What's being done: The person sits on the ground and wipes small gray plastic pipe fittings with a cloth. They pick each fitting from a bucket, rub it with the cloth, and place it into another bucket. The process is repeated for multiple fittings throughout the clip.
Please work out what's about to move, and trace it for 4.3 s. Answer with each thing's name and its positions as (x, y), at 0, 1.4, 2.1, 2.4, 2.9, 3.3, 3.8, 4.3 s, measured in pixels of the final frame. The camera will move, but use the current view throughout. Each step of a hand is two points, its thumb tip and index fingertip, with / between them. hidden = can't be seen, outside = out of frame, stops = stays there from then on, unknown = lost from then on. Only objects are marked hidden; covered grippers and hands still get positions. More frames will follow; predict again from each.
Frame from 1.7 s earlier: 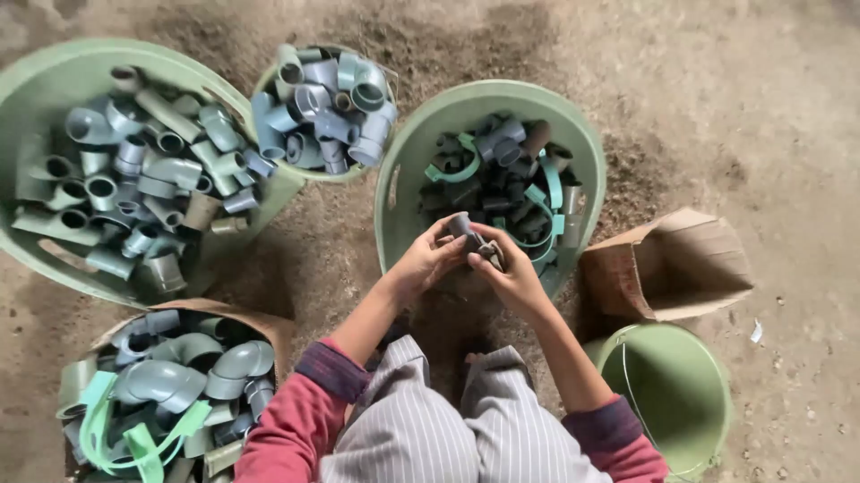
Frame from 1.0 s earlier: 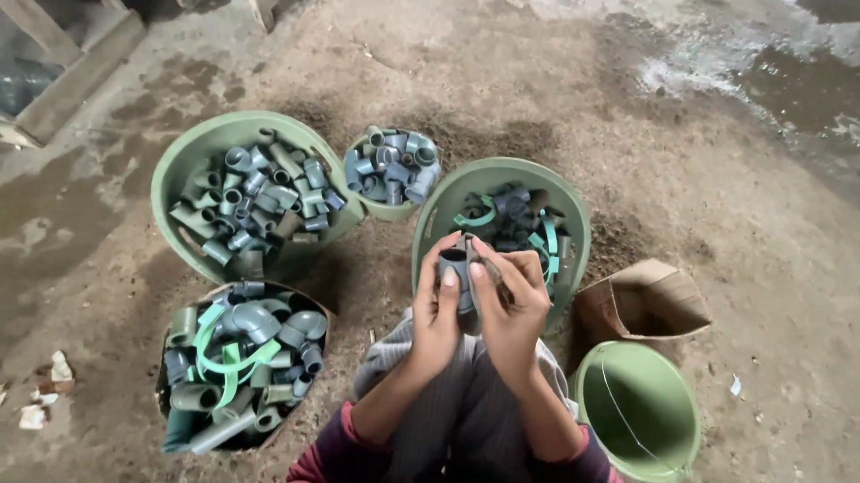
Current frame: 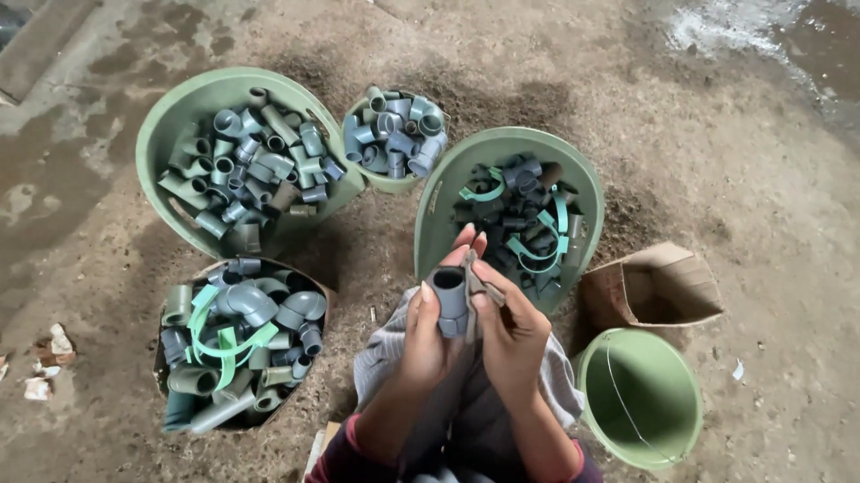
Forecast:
gray-beige cloth: (477, 288) (441, 328) (471, 297) (479, 317) (478, 297) (479, 317) (480, 368) (462, 320)
gray plastic pipe fitting: (450, 299) (424, 294) (442, 288) (450, 328) (454, 301) (450, 309) (471, 329) (431, 291)
left hand: (430, 290)/(467, 249) (445, 276)/(475, 247) (438, 287)/(446, 243) (439, 286)/(483, 246) (436, 290)/(464, 247) (435, 278)/(468, 225) (495, 314)/(522, 286) (409, 276)/(408, 255)
right hand: (481, 293)/(480, 266) (449, 363)/(443, 359) (464, 311)/(467, 295) (480, 330)/(478, 322) (478, 307)/(481, 289) (472, 335)/(476, 318) (490, 296)/(473, 280) (460, 336)/(470, 307)

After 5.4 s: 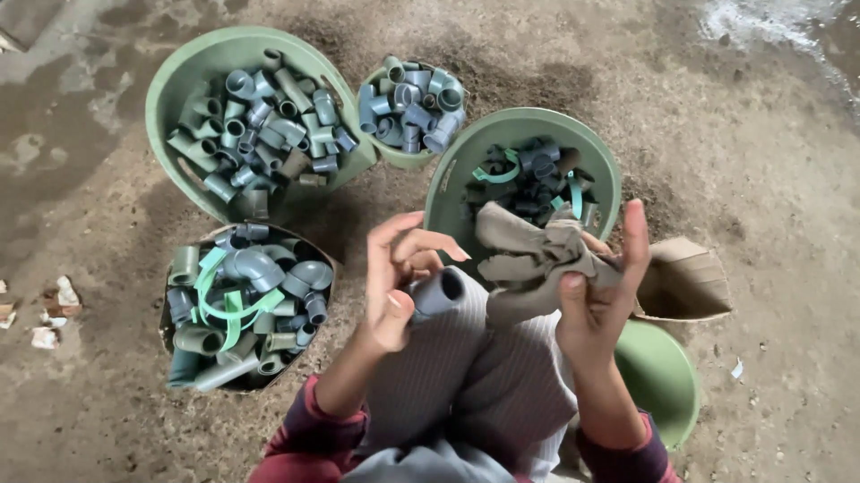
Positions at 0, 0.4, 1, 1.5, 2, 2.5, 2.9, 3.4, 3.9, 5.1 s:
gray-beige cloth: (540, 259) (482, 308) (469, 338) (489, 313) (472, 277) (379, 313) (306, 246) (295, 245) (456, 187) (550, 237)
gray plastic pipe fitting: (435, 293) (445, 295) (441, 321) (448, 305) (432, 272) (298, 292) (220, 230) (260, 233) stops
left hand: (392, 295)/(412, 213) (426, 266)/(423, 225) (437, 273)/(456, 241) (441, 294)/(455, 278) (411, 236)/(446, 226) (305, 291)/(307, 260) (245, 236)/(235, 219) (258, 235)/(262, 235) (407, 225)/(412, 225) (505, 200)/(509, 183)
right hand: (569, 273)/(638, 211) (464, 324)/(510, 245) (476, 348)/(458, 300) (487, 325)/(488, 229) (455, 287)/(456, 238) (347, 287)/(349, 253) (266, 220)/(273, 213) (283, 237)/(260, 223) (473, 153)/(459, 155) (545, 236)/(540, 215)

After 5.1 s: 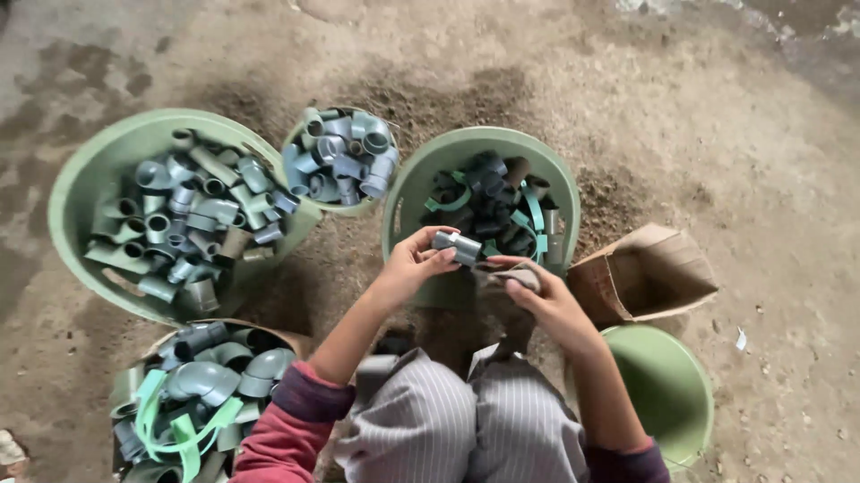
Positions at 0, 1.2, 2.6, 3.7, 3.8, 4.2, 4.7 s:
gray-beige cloth: (511, 284) (459, 371) (448, 361) (431, 381) (439, 370) (439, 392) (458, 382)
blue-gray threaded pipe fitting: (457, 247) (418, 355) (362, 376) (376, 436) (378, 430) (394, 399) (397, 422)
left hand: (454, 251)/(456, 229) (386, 398)/(388, 355) (348, 383)/(361, 342) (323, 399)/(367, 413) (310, 415)/(381, 399) (360, 396)/(388, 397) (355, 420)/(406, 385)
right hand: (505, 285)/(495, 261) (449, 381)/(445, 357) (415, 407)/(420, 374) (432, 426)/(411, 389) (442, 400)/(426, 383) (425, 437)/(422, 405) (441, 435)/(442, 396)

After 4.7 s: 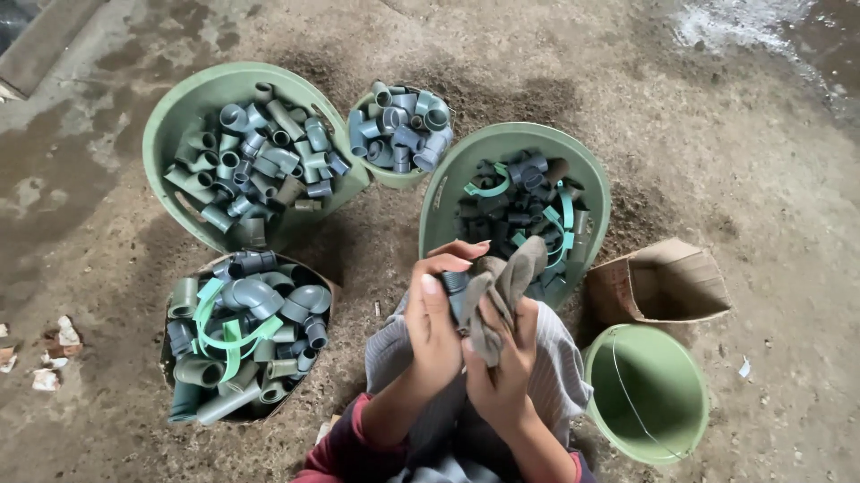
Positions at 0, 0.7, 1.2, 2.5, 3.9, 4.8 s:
gray-beige cloth: (497, 293) (496, 306) (494, 300) (491, 293) (494, 310) (495, 325)
blue-gray threaded pipe fitting: (456, 293) (464, 278) (471, 308) (454, 324) (477, 305) (476, 311)
left hand: (425, 282)/(465, 268) (457, 278)/(483, 262) (448, 286)/(483, 267) (427, 296)/(472, 258) (454, 286)/(459, 233) (482, 291)/(515, 274)
right hand: (475, 334)/(482, 301) (479, 335)/(481, 302) (494, 322)/(481, 303) (473, 338)/(483, 313) (521, 269)/(503, 303) (503, 283)/(482, 292)

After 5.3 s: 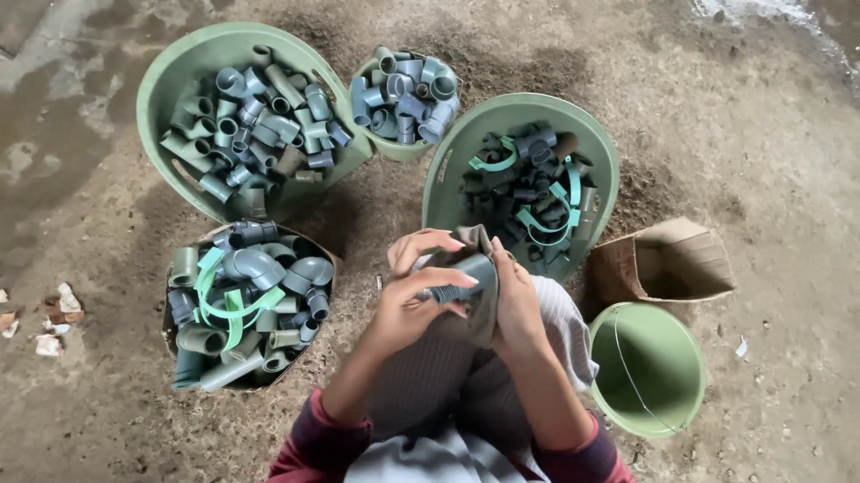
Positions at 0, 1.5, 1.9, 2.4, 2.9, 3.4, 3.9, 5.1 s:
gray-beige cloth: (480, 275) (398, 211) (548, 260) (529, 251) (590, 213) (533, 242) (522, 250) (510, 274)
blue-gray threaded pipe fitting: (464, 279) (236, 279) stops
gray pipe fitting with collar: hidden hidden hidden (502, 241) (520, 168) (497, 246) (491, 262) (473, 252)
left hand: (472, 310)/(472, 278) (256, 280)/(269, 266) (458, 259)/(470, 258) (495, 242)/(496, 231) (523, 198)/(523, 120) (504, 279)/(497, 248) (479, 253)/(494, 210) (497, 250)/(480, 245)
right hand: (494, 240)/(465, 259) (396, 188)/(383, 165) (541, 248)/(535, 244) (511, 245)/(512, 250) (617, 192)/(592, 170) (523, 264)/(508, 255) (538, 271)/(540, 220) (484, 274)/(532, 198)

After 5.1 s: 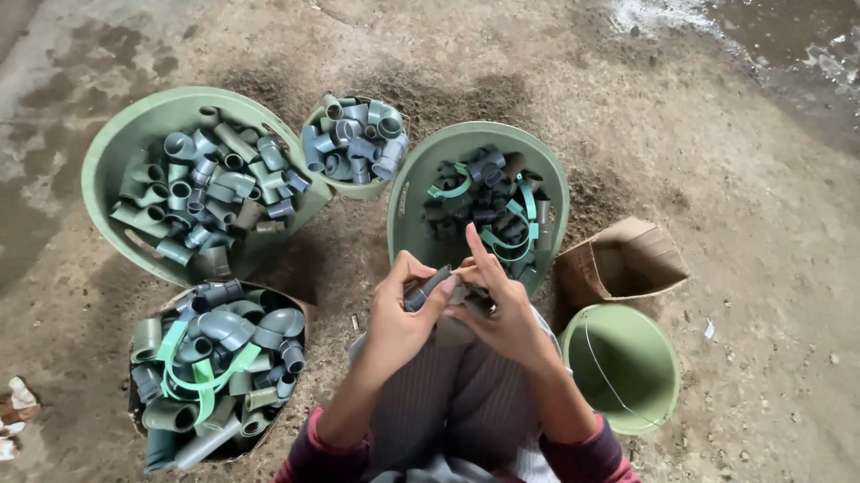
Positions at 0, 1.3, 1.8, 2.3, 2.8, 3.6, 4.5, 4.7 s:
gray-beige cloth: (465, 306) (498, 305) (484, 305) (492, 300) (499, 314) (439, 263) (489, 234) (505, 246)
gray pipe fitting with collar: (427, 288) (458, 302) (453, 287) (445, 284) (452, 274) (441, 292) (485, 267) (523, 255)
left hand: (450, 283)/(433, 279) (466, 319)/(479, 295) (456, 307)/(455, 267) (457, 281)/(450, 269) (451, 276)/(442, 240) (430, 251)/(422, 228) (442, 257)/(428, 209) (473, 275)/(480, 271)
right hand: (441, 309)/(474, 229) (490, 309)/(490, 261) (480, 298)/(495, 256) (481, 299)/(507, 273) (481, 298)/(500, 293) (456, 295)/(443, 273) (496, 276)/(515, 225) (546, 268)/(564, 215)

